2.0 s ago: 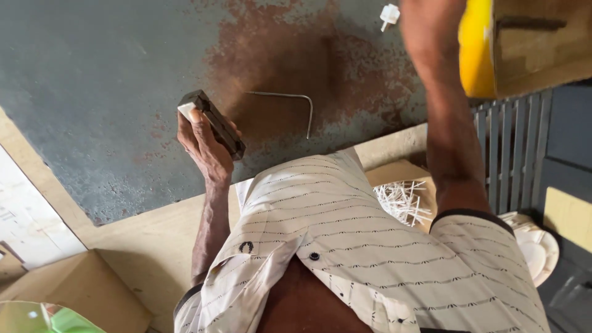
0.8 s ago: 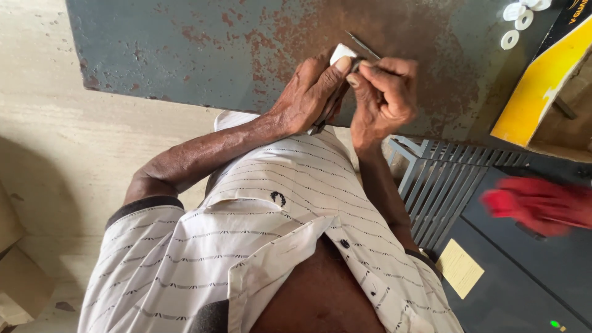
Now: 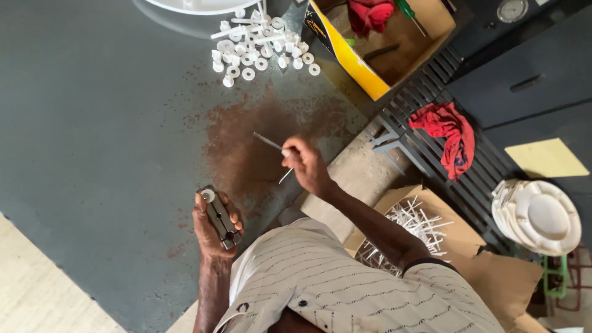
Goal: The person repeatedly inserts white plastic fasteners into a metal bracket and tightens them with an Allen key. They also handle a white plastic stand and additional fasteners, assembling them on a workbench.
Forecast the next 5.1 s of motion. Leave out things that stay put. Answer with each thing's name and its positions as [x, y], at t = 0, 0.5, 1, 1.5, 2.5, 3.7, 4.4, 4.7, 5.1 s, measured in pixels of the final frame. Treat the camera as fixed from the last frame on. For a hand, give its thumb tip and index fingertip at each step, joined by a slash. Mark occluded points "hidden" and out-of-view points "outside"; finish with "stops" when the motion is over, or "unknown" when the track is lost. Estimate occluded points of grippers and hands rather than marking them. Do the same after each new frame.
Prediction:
metal bracket block with three holes: [219, 217] [218, 211] [246, 206] [239, 212] [237, 207] [225, 204] [191, 180] [188, 188] [196, 198]
L-shaped Allen key: [278, 147] [278, 161] [263, 184] [249, 199] [245, 196] [258, 209] [221, 192] [221, 199] [221, 208]
white plastic fastener with metal insert: [208, 195] [207, 189] [234, 185] [224, 193] [220, 194] hidden hidden hidden hidden
left hand: [196, 195]/[223, 198] [196, 198]/[224, 199] [222, 193]/[252, 192] [212, 206]/[242, 197] [216, 204]/[236, 194] [234, 197]/[214, 195] [207, 181]/[191, 174] [206, 186]/[193, 180] [208, 184]/[200, 181]
right hand: [285, 150]/[283, 148] [294, 167]/[287, 160] [283, 189]/[279, 185] [265, 200]/[260, 196] [260, 201]/[255, 197] [264, 233]/[272, 225] [237, 201]/[230, 199] [237, 172]/[233, 174] [248, 189]/[240, 188]

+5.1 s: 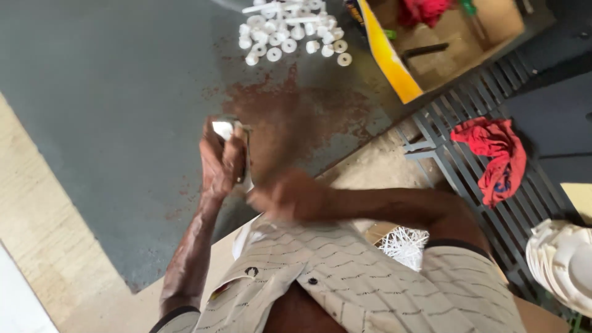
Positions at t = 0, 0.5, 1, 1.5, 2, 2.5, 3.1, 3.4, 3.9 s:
metal bracket block with three holes: [229, 143] [260, 161] [250, 135] [258, 140] [254, 140] [256, 144] [241, 155] [233, 163] [230, 154]
L-shaped Allen key: [249, 162] [292, 120] [267, 165] [291, 113] [273, 125] [279, 154] [276, 162] [275, 131] [241, 53]
left hand: [245, 134]/[237, 129] [262, 151]/[248, 131] [268, 134]/[263, 127] [265, 139]/[253, 126] [266, 136]/[261, 124] [267, 133]/[262, 128] [250, 143]/[243, 130] [239, 150]/[232, 136] [243, 153]/[226, 150]
right hand: [281, 152]/[274, 149] [326, 129]/[321, 121] [294, 174]/[287, 162] [312, 123]/[306, 120] [297, 146]/[295, 146] [322, 166]/[325, 166] [306, 176]/[304, 171] [307, 133]/[309, 131] [318, 79]/[323, 77]

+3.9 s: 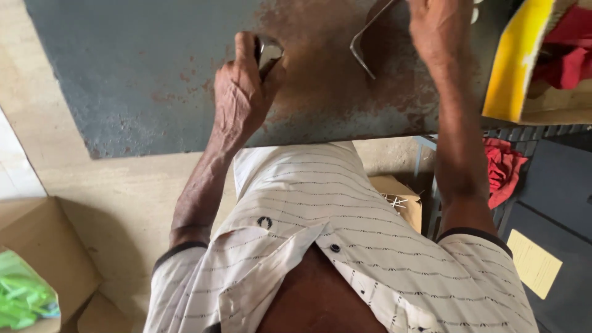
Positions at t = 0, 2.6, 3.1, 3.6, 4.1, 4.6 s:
metal bracket block with three holes: [267, 54] [312, 91] stops
left hand: [278, 57]/[256, 41] outside unknown

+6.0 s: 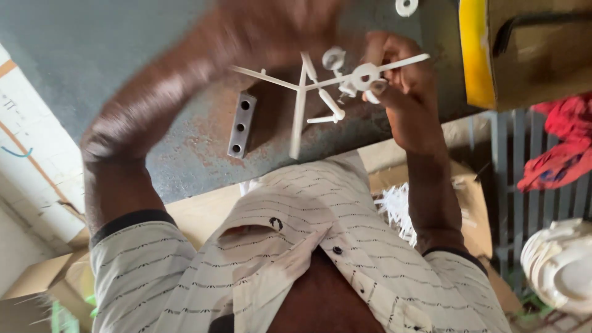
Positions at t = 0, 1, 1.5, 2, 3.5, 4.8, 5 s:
white branched plastic stand: [302, 88] [329, 95] [330, 89] [328, 74] [298, 97] [261, 91] [262, 94]
white plastic fastener with metal insert: hidden hidden hidden [359, 104] [330, 83] [399, 26] outside
white plastic pin: hidden hidden hidden hidden [313, 53] [228, 42] [238, 37]
right hand: [377, 84]/[378, 45] [353, 76]/[357, 59] [374, 85]/[366, 84] [370, 90]/[370, 102] [320, 98]/[327, 79] [371, 39]/[370, 15] [320, 73]/[304, 73]

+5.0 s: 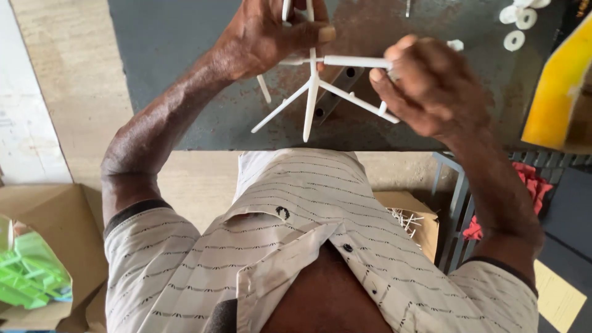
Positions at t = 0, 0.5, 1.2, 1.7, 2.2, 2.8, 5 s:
white branched plastic stand: [314, 79] [322, 98] outside [306, 26] [321, 12] [326, 59] [254, 40]
white plastic pin: [286, 9] [310, 33] [437, 49] [506, 24] outside stops
white plastic washer: hidden [303, 74] outside outside [293, 11] [337, 33] [476, 47]
white plastic socket fastener: hidden hidden hidden hidden [321, 31] [335, 77] [274, 17]
white plastic pin: [357, 62] [364, 98] hidden hidden hidden [345, 107] [288, 55]
left hand: [326, 33]/[319, 25] [342, 87]/[339, 76] outside outside [284, 32]/outside [334, 58]/[334, 45] outside
right hand: [382, 80]/[378, 74] [376, 102]/[390, 65] [445, 68]/[455, 71] [471, 32]/[486, 18] [341, 59]/[358, 20] [354, 64]/[361, 35] [468, 47]/[471, 39]

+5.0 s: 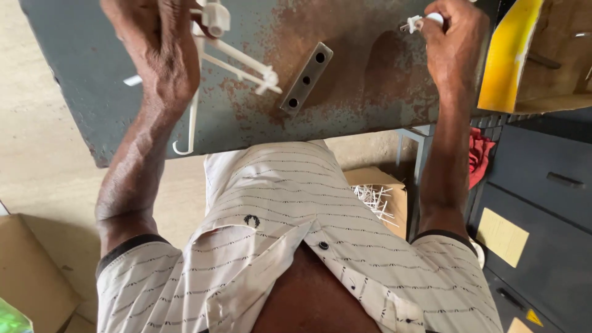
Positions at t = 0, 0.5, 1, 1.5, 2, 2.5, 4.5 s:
white branched plastic stand: [198, 48] [250, 54] [261, 52] [270, 82] [296, 81] [273, 145] [229, 23]
white plastic socket fastener: [216, 19] [269, 45] [279, 30] [302, 59] [330, 69] hidden hidden
white plastic pin: [240, 58] [283, 71] [292, 59] [303, 82] [318, 112] hidden [409, 51]
left hand: outside [238, 8]/outside [248, 10]/[257, 20] [286, 70]/[262, 13] [318, 82]/[319, 20] [296, 138]/[312, 122] [217, 6]/outside
right hand: [426, 20]/[428, 10] outside outside [303, 70]/[309, 48] [329, 102]/[333, 59] [329, 168]/[328, 171] [432, 13]/[439, 16]

